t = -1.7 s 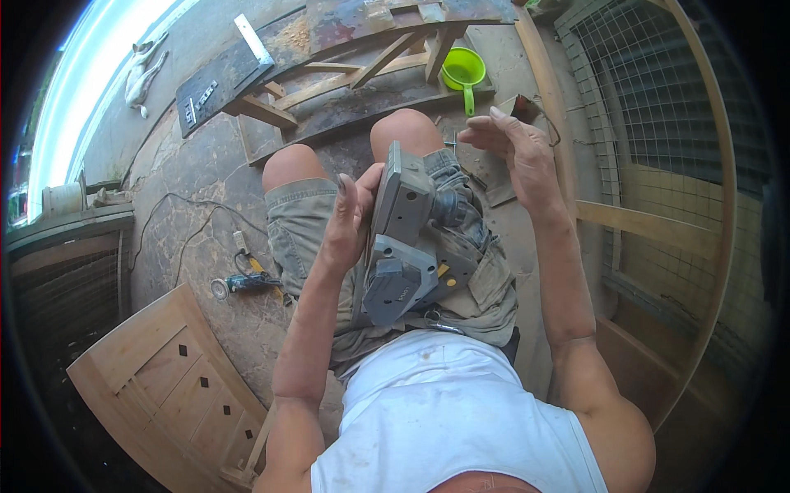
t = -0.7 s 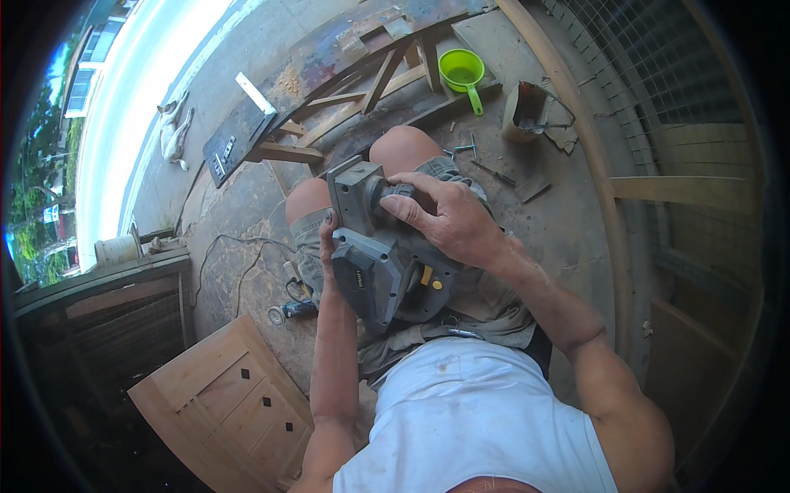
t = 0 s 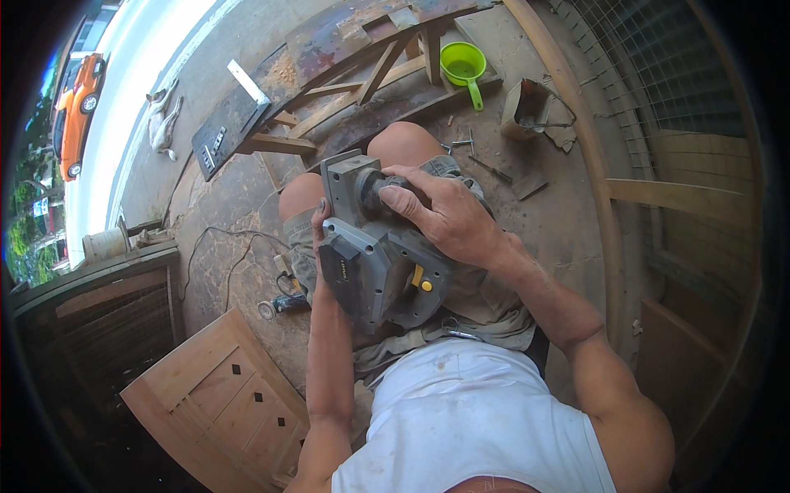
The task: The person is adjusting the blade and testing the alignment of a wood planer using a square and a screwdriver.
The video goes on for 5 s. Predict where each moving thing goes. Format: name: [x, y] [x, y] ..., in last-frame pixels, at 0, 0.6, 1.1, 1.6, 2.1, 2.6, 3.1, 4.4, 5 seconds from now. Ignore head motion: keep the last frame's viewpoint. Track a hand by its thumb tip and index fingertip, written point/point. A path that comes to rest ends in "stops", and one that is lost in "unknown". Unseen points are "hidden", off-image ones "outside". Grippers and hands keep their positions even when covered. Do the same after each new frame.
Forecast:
grey electric wood planer: [377, 246] [447, 238] [438, 255] [436, 265] [464, 300] [434, 304] [448, 325] [422, 296] [414, 297]
left hand: [317, 206]/[360, 185] [426, 329]/[377, 253] [395, 337]/[353, 255] [413, 343]/[366, 269] [404, 352]/[385, 310] [406, 347]/[362, 293] [404, 375]/[370, 332] [406, 336]/[363, 297] [392, 340]/[351, 294]
right hand: [391, 193]/[392, 177] [484, 208]/[458, 192] [474, 263]/[473, 251] [477, 268]/[474, 251] [520, 278]/[513, 254] [427, 299]/[418, 238] [461, 357]/[449, 294] [440, 331]/[410, 262] [440, 332]/[403, 263]

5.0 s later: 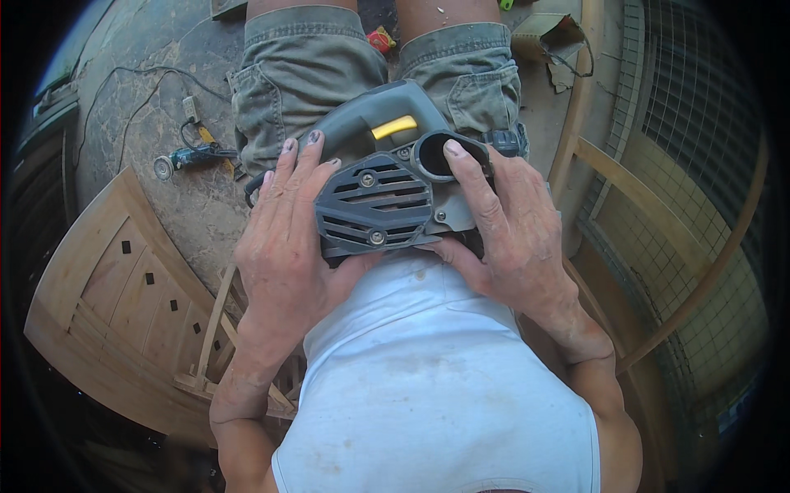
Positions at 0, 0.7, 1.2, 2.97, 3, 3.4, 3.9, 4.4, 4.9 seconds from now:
grey electric wood planer: [389, 175] [400, 153] [416, 140] [376, 116] [376, 116] [380, 103] [388, 106] stops
metal try square: hidden hidden hidden hidden hidden [404, 44] [402, 25] stops
left hand: [368, 235]/[331, 159] [304, 203]/[298, 148] [240, 145]/[309, 138] unknown
right hand: [442, 240]/[456, 140] [501, 185]/[527, 122] [530, 79]/[523, 111] [549, 125]/[531, 124] [548, 126]/[531, 125] [547, 87]/[526, 83] [542, 141]/[525, 136] [517, 130]/[502, 128] [522, 121]/[506, 113]

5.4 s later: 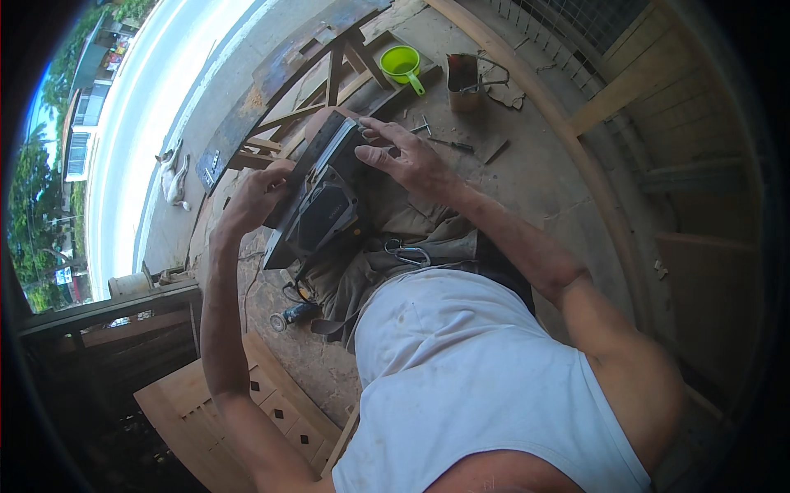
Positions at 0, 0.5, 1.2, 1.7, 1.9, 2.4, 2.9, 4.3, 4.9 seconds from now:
metal try square: [305, 163] [306, 162] [309, 163] [301, 175] [305, 174] [305, 177] [306, 176] [341, 279] hidden
left hand: [289, 190]/[291, 181] [290, 191]/[293, 179] [296, 184]/[302, 170] [291, 196]/[294, 183] [293, 201]/[296, 187] [289, 203]/[293, 187] [292, 202]/[295, 186] [347, 272]/[355, 275] [322, 279]/[329, 281]
right hand: [367, 147]/[366, 120] [353, 139]/[349, 118] [362, 137]/[360, 118] [364, 134]/[361, 111] [363, 135]/[362, 111] [363, 135]/[361, 116] [364, 133]/[364, 113] [545, 202]/[551, 199] [481, 197]/[487, 198]

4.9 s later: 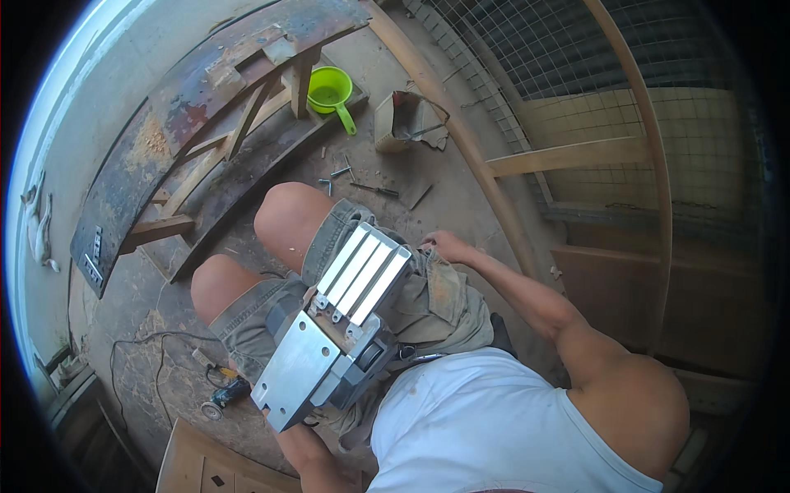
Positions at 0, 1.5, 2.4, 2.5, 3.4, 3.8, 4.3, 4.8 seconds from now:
grey electric wood planer: [336, 327] [330, 311] [336, 315] [336, 315] [331, 315] [331, 317] [328, 315] [306, 325]
metal try square: hidden [467, 162] [437, 199] [453, 182] [455, 165] [422, 188] [428, 190] [477, 157]
left hand: [240, 344]/[248, 345] [390, 291]/[331, 247] [396, 292]/[336, 251] [396, 292]/[335, 250] [390, 293]/[328, 247] [394, 289]/[331, 251] [385, 288]/[325, 250] [329, 296]/[296, 244]
right hand: [421, 249]/[421, 247] [488, 194]/[474, 213] [468, 227]/[460, 247] [477, 216]/[466, 236] [474, 201]/[464, 223] [452, 218]/[446, 241] [460, 223]/[454, 245] [490, 182]/[479, 203]

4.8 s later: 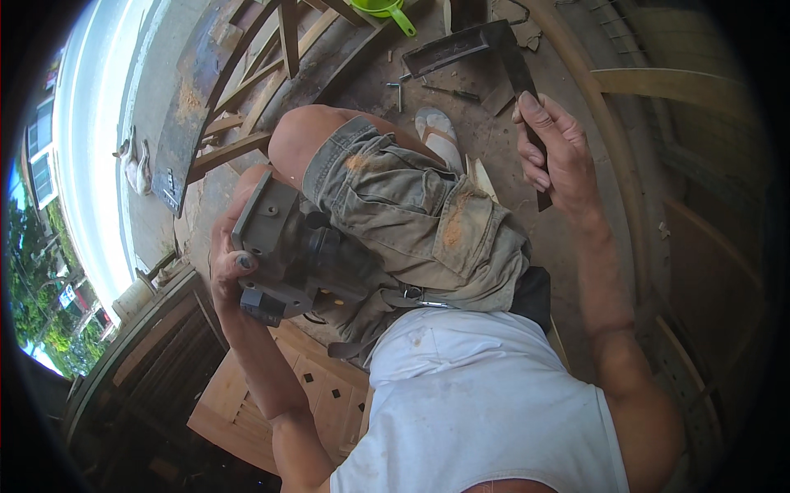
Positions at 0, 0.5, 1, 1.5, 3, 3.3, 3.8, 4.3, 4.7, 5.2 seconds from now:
grey electric wood planer: [296, 256] [308, 246] [302, 237] [301, 238] [301, 244] [322, 247] [340, 268] [334, 279] stops
metal try square: [509, 59] [374, 64] [372, 48] [378, 41] [362, 73] [447, 30] [434, 72] [252, 305] [278, 262] [291, 243]
left hand: [250, 254]/[278, 185] [279, 226]/[290, 165] [275, 215]/[290, 164] [272, 222]/[285, 170] [274, 213]/[289, 161] [323, 246]/[316, 182] [396, 317]/[299, 228] [167, 333]/[190, 230] [240, 274]/[243, 250] [257, 264]/[259, 244]
right hand: [529, 95]/[516, 124] [445, 88]/[443, 126] [420, 107]/[425, 139] [421, 106]/[427, 139] [429, 107]/[434, 140] [478, 82]/[477, 117] [462, 118]/[455, 129] [269, 301]/[253, 265] [296, 208]/[286, 198] [331, 162]/[317, 150]

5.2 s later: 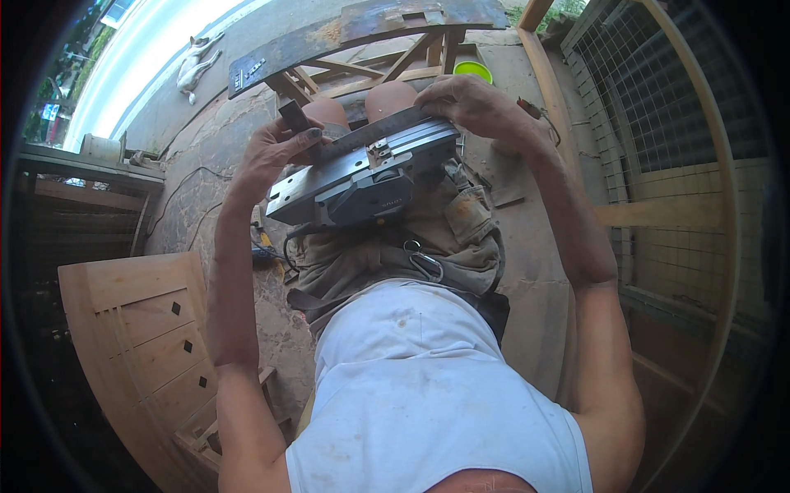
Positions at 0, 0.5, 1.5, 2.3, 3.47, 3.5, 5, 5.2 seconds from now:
metal try square: [348, 141] [348, 137] [356, 134] [358, 152] [352, 158] stops
left hand: [315, 130]/[320, 128] [314, 124]/[317, 124] [312, 125]/[318, 124] [303, 150]/[309, 148] [308, 148]/[316, 144] stops
right hand: [426, 109]/[419, 102] [432, 107]/[421, 99] [450, 97]/[442, 94] [463, 115]/[455, 105] [472, 117]/[459, 107] [472, 116]/[460, 107] [446, 123]/[441, 112] [446, 125]/[441, 114]

